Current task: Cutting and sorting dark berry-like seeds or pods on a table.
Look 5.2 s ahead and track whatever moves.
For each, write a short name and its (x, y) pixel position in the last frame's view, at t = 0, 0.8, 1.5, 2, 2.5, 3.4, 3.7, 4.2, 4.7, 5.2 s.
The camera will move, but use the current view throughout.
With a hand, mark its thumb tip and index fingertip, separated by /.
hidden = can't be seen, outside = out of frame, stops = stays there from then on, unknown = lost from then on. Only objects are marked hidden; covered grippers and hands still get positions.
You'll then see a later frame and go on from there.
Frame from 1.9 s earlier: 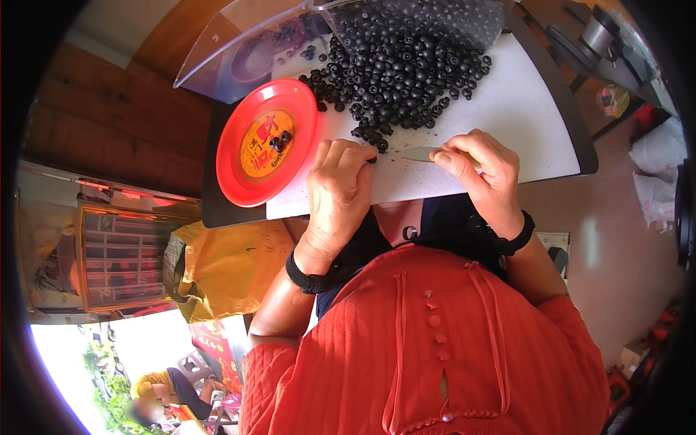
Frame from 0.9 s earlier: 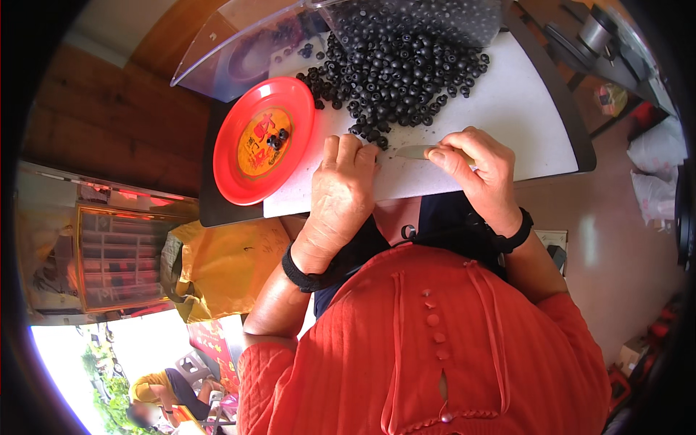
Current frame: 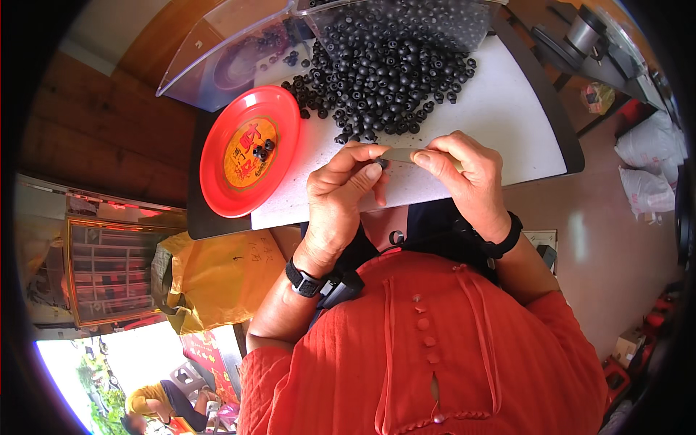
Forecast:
small knife with pale yellow handle: (413, 156) (410, 158) (410, 157) (420, 162) (422, 165) (429, 156) (426, 160) (423, 139) (469, 105) (449, 105)
dark berry-like bead: (382, 163) (378, 166) (376, 164) (268, 142) hidden hidden hidden hidden hidden hidden
left hand: (377, 166)/(388, 151) (374, 168)/(388, 151) (373, 166)/(384, 148) (274, 146)/(277, 132) (285, 170)/(282, 157) (364, 161)/(360, 150) (365, 155)/(362, 145) (366, 155)/(360, 137) (353, 150)/(346, 129) (387, 151)/(342, 107)
right hand: (418, 154)/(431, 155) (415, 159)/(429, 158) (416, 157)/(429, 156) (424, 161)/(433, 159) (428, 162)/(435, 160) (434, 157)/(439, 152) (433, 158)/(439, 155) (429, 141)/(437, 144) (472, 110)/(477, 106) (456, 113)/(456, 107)

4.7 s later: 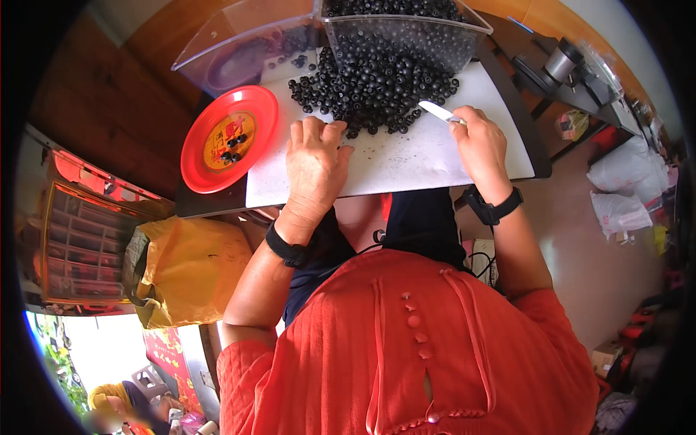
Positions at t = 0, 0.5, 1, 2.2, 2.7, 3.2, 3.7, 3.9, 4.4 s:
small knife with pale yellow handle: (450, 117) (432, 117) (431, 114) (394, 115) (448, 128) (434, 127) (469, 129) (446, 136) (402, 124)
pile of dark berry-like beads: (373, 90) (372, 87) (374, 84) (368, 84) (360, 94) (361, 95) (362, 92) (364, 88) (357, 88)
left hand: (345, 147)/(343, 127) (376, 150)/(341, 107) (425, 150)/(398, 95) (380, 129)/(343, 88) (334, 160)/(309, 120) (331, 167)/(319, 142) (366, 175)/(364, 143) (390, 168)/(392, 123) (377, 153)/(363, 110)
right hand: (452, 122)/(457, 119) (438, 124)/(439, 120) (441, 124)/(444, 117) (395, 132)/(404, 125) (449, 137)/(450, 130) (440, 128)/(438, 122) (464, 129)/(470, 121) (439, 136)/(448, 123) (394, 120)/(409, 101)

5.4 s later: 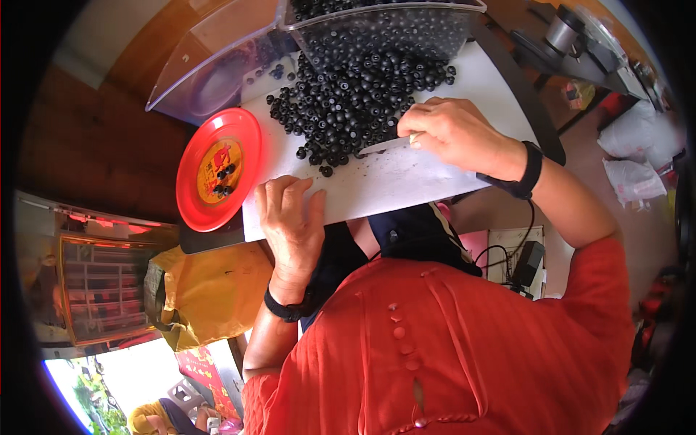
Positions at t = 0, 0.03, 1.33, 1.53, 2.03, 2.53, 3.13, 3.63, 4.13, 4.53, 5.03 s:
small knife with pale yellow handle: (405, 141) (410, 138) (470, 119) (463, 121) (467, 128) (454, 131) (368, 166) (370, 169) (372, 165) (369, 166) (369, 170)
dark berry-like bead: hidden hidden hidden hidden hidden (350, 190) (340, 188) (338, 178) stops
left hand: (317, 195)/(309, 182) (315, 196)/(308, 183) (398, 141)/(402, 134) (402, 136)/(402, 125) (403, 140)/(404, 132) (345, 198)/(347, 186) (341, 197)/(339, 183) (340, 186)/(338, 172) (337, 180)/(344, 161) (339, 180)/(348, 158) (338, 182)/(350, 163)
right hand: (416, 139)/(410, 133) (421, 137)/(415, 129) (479, 118)/(464, 126) (471, 117)/(454, 124) (476, 122)/(457, 121) (462, 131)/(445, 125) (371, 170)/(388, 166) (372, 169)/(396, 169) (375, 166)/(396, 172) (372, 168)/(400, 175) (370, 171)/(401, 176)

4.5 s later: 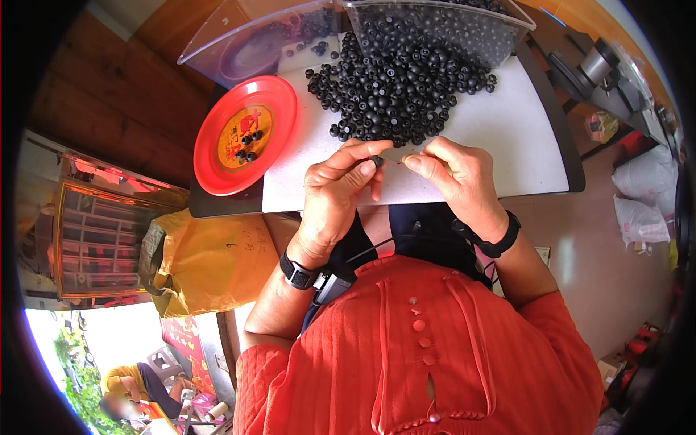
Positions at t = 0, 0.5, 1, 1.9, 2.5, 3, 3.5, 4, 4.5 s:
dark berry-like bead: hidden hidden hidden hidden (335, 144) (341, 159) (345, 161) (372, 164) (377, 161)
left hand: (373, 164)/(386, 143) (373, 165)/(388, 148) (372, 164)/(385, 147) (283, 138)/(285, 125) (331, 151)/(330, 140) (332, 165)/(335, 151) (340, 165)/(348, 151) (369, 169)/(378, 149) (373, 165)/(385, 142)

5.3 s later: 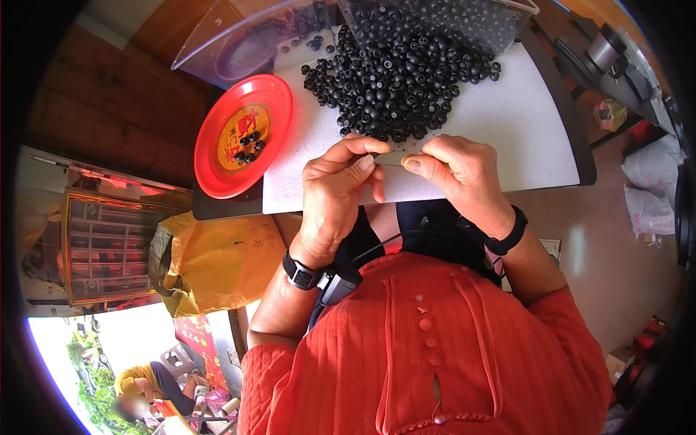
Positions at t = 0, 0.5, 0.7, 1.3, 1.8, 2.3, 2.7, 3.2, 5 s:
small knife with pale yellow handle: (405, 159) (413, 150) (416, 149) (410, 150) (410, 148) (408, 151) (409, 153) (433, 142) (418, 141)
dark berry-like bead: (373, 158) (256, 140) hidden hidden hidden hidden hidden hidden hidden
dark berry-like bead: hidden hidden hidden (369, 156) (380, 158) (377, 158) (377, 159) (275, 126) (268, 128)
left hand: (370, 158)/(384, 144) (258, 144)/(262, 130) (339, 151)/(342, 136) (359, 162)/(362, 150) (375, 164)/(381, 145) (372, 162)/(383, 141) (374, 159)/(387, 140) (275, 134)/(277, 114) (368, 158)/(372, 146)
right hand: (407, 160)/(432, 164) (416, 152)/(429, 159) (420, 151)/(432, 156) (414, 152)/(430, 155) (414, 150)/(428, 155) (413, 155)/(432, 160) (411, 156)/(434, 162) (435, 148)/(440, 150) (421, 145)/(435, 151)

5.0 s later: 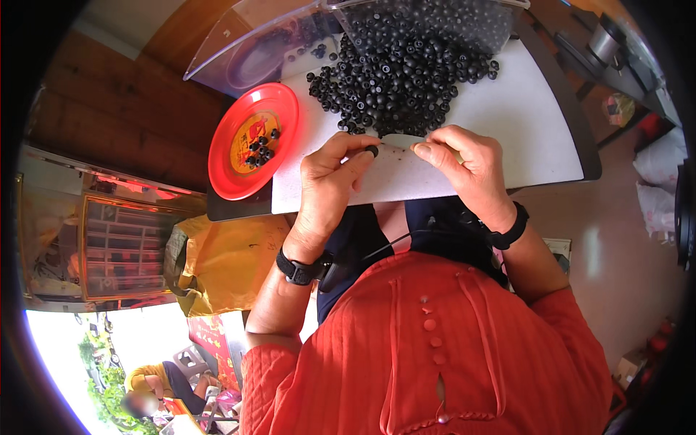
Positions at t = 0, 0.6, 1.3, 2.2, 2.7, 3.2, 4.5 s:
small knife with pale yellow handle: (415, 141) (412, 147) (410, 149) (421, 148) (416, 153) (410, 157) (412, 147)
dark berry-like bead: hidden hidden hidden (348, 137) (345, 149) (344, 152) (380, 154)
left hand: (369, 159)/(373, 148) (372, 156)/(383, 136) (374, 155)/(387, 138) (290, 143)/(291, 129) (348, 151)/(345, 143) (338, 156)/(339, 149) (372, 155)/(383, 133)
right hand: (418, 145)/(433, 150) (415, 148)/(430, 152) (413, 151)/(432, 156) (426, 149)/(434, 150) (421, 153)/(432, 151) (412, 161)/(431, 159) (416, 147)/(429, 152)

